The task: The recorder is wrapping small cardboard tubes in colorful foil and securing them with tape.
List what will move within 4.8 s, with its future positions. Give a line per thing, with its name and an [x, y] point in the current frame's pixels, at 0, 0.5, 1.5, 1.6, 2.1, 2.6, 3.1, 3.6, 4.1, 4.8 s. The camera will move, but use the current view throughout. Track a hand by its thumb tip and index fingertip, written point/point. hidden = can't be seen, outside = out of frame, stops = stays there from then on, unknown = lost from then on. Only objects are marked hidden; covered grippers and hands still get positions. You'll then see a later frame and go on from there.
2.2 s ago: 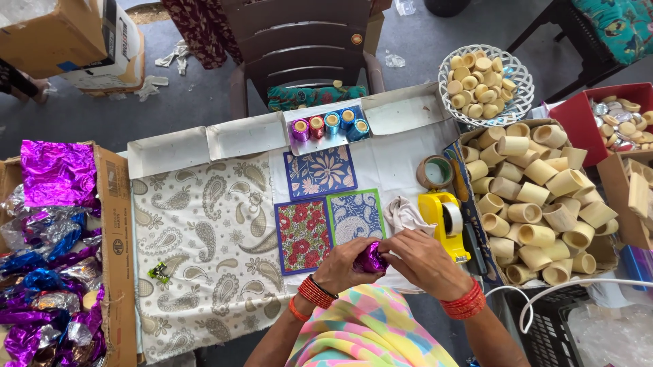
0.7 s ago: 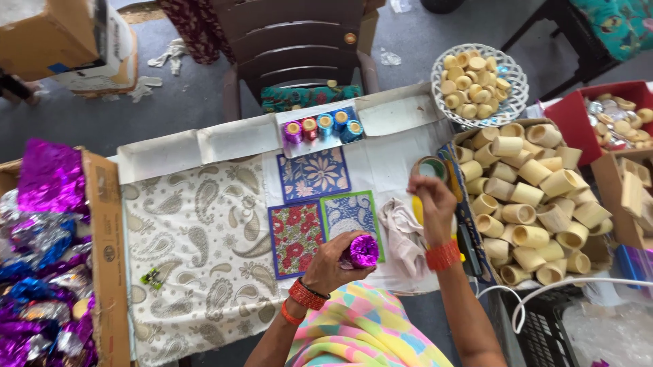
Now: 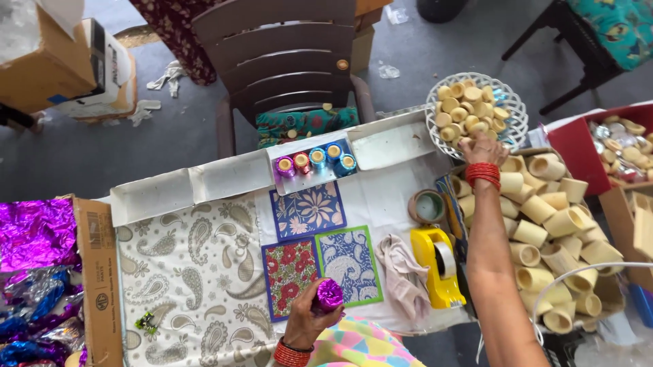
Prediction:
purple foil-wrapped tube: [328, 296] [339, 291] [339, 325] [339, 326] [342, 338] [350, 350] [350, 349] [354, 357] outside outside
round wooden cap: hidden [430, 181] [351, 335] [352, 335] [353, 343] [358, 364] [357, 361] [363, 365] outside outside
left hand: [343, 309]/[327, 279] [352, 306]/[338, 272] [354, 341]/[345, 304] [354, 344]/[347, 306] [355, 356]/[349, 315] outside/[354, 328] [362, 366]/[355, 328] outside/[359, 336] outside outside
right hand: [461, 138]/[474, 134] [427, 188]/[431, 177] [361, 348]/[345, 329] [361, 347]/[345, 327] [365, 349]/[347, 334] outside/[348, 335] outside/[355, 348] outside/[364, 353] outside/[350, 356] outside/[356, 363]

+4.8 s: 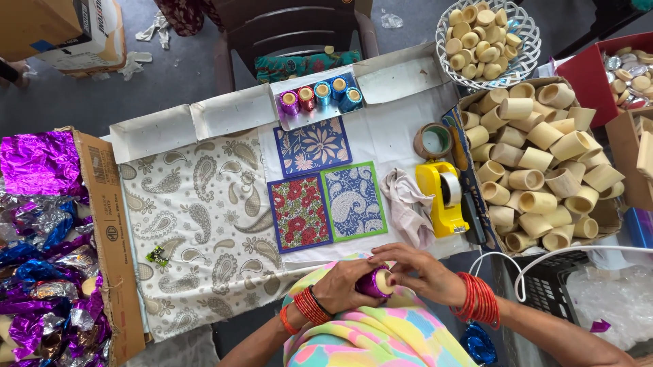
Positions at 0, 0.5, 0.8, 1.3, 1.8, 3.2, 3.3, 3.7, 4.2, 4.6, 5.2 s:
purple foil-wrapped tube: [371, 284] [374, 288] [374, 297] [367, 292] [372, 281] [378, 296] [379, 296] [383, 304] [386, 316] stops
round wooden cap: [385, 281] [388, 284] [388, 294] [379, 288] [386, 276] [393, 293] [393, 295] [395, 303] [396, 313] stops
left hand: [381, 304]/[382, 273] [384, 308]/[390, 269] [385, 318]/[388, 279] [378, 311]/[381, 277] [383, 301]/[384, 265] [394, 315]/[394, 282] [392, 316]/[392, 281] [391, 326]/[399, 285] [382, 335]/[398, 297] stops
right hand: [392, 283]/[371, 261] [399, 293]/[384, 274] [397, 303]/[388, 286] [391, 300]/[376, 280] [393, 292]/[383, 269] [406, 285]/[393, 282] [403, 286]/[394, 283] [397, 293]/[366, 271] [396, 306]/[373, 283] [394, 305]/[367, 279] [393, 311]/[370, 284]

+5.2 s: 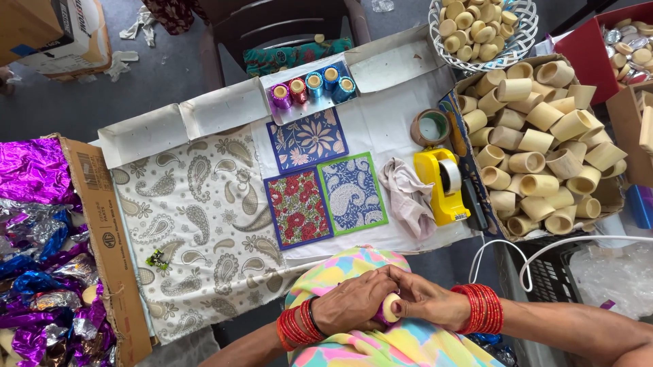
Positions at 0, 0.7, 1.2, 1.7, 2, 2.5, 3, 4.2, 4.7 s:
purple foil-wrapped tube: [385, 310] [363, 265] [349, 272] [351, 265] [359, 227] [355, 225] [353, 236] [361, 254] [354, 240]
round wooden cap: [393, 308] [367, 259] [360, 249] [365, 248] [371, 217] [361, 216] [363, 227] [375, 250] [361, 235]
left hand: [382, 327]/[393, 290] [371, 284]/[375, 246] [351, 275]/[369, 237] [353, 269]/[376, 236] [352, 232]/[353, 203] [372, 238]/[351, 206] [369, 252]/[353, 217] [382, 263]/[366, 232] [377, 254]/[357, 224]
right hand: [390, 307]/[366, 281] [392, 242]/[363, 226] [375, 284]/[360, 224] [371, 286]/[349, 234] [364, 245]/[363, 196] [349, 235]/[369, 196] [379, 220]/[360, 205] [382, 252]/[361, 233] [388, 248]/[361, 211]

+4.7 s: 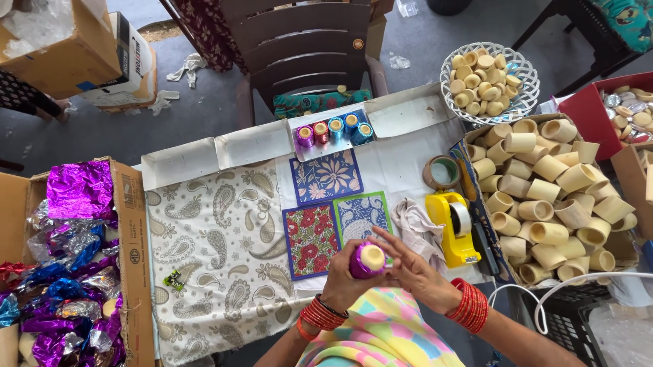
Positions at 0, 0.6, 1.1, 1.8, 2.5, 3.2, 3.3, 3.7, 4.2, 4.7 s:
purple foil-wrapped tube: [365, 261] [355, 242] [363, 240] [370, 244] [375, 247] [375, 251] [376, 253] [374, 246] [365, 246] [363, 245]
round wooden cap: [372, 257] [348, 216] [351, 213] hidden hidden hidden hidden hidden hidden hidden
left hand: [387, 276]/[369, 246] [346, 228]/[363, 227] [346, 220]/[371, 222] [355, 226]/[375, 231] [357, 231]/[385, 236] [379, 261]/[372, 237] [381, 263]/[374, 236] [378, 255]/[373, 245] [361, 246]/[367, 242] [358, 244]/[366, 241]
right hand: [398, 267]/[374, 232] [384, 254]/[375, 234] [382, 261]/[380, 228] [385, 258]/[368, 237] [387, 259]/[374, 240] [387, 255]/[378, 241] [386, 254]/[376, 239] [382, 251]/[376, 239] [376, 248]/[375, 232] [370, 253]/[369, 246]

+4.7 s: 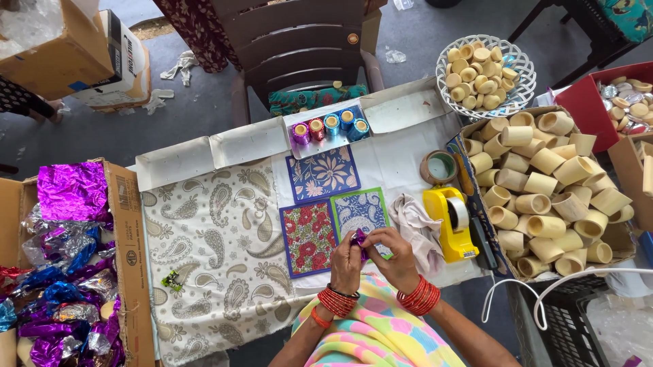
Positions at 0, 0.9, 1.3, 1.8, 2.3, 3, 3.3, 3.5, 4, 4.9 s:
left hand: [355, 242]/[363, 238] [358, 242]/[366, 237] [362, 249]/[363, 243] [357, 241]/[367, 238] [361, 248]/[361, 237] [365, 254]/[366, 237] [366, 252]/[364, 233] [367, 250]/[364, 229] [365, 245]/[364, 225] [360, 237]/[364, 219]
right hand: [368, 250]/[367, 243] [384, 252]/[370, 239] [372, 245]/[361, 228] [375, 247]/[366, 241] [372, 247]/[362, 231] [373, 248]/[360, 237] [369, 249]/[361, 236] [370, 248]/[362, 236] [374, 247]/[368, 238] [375, 242]/[368, 225]

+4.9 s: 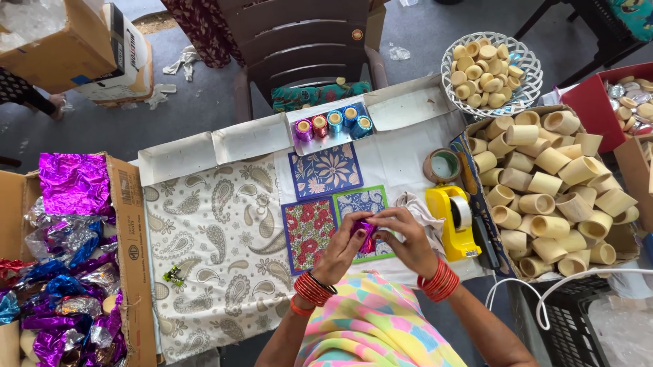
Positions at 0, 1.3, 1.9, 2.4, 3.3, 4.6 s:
purple foil-wrapped tube: [363, 236] [318, 220] [327, 219] [322, 215] [328, 219] [358, 227]
left hand: [363, 230]/[368, 213] [301, 214]/[317, 208] [312, 217]/[318, 211] [307, 219]/[308, 213] [316, 222]/[317, 215] [356, 216]/[367, 219]
right hand: [378, 236]/[372, 218] [340, 262]/[330, 250] [350, 236]/[353, 215] [349, 244]/[352, 218] [343, 241]/[350, 220] [364, 234]/[362, 220]

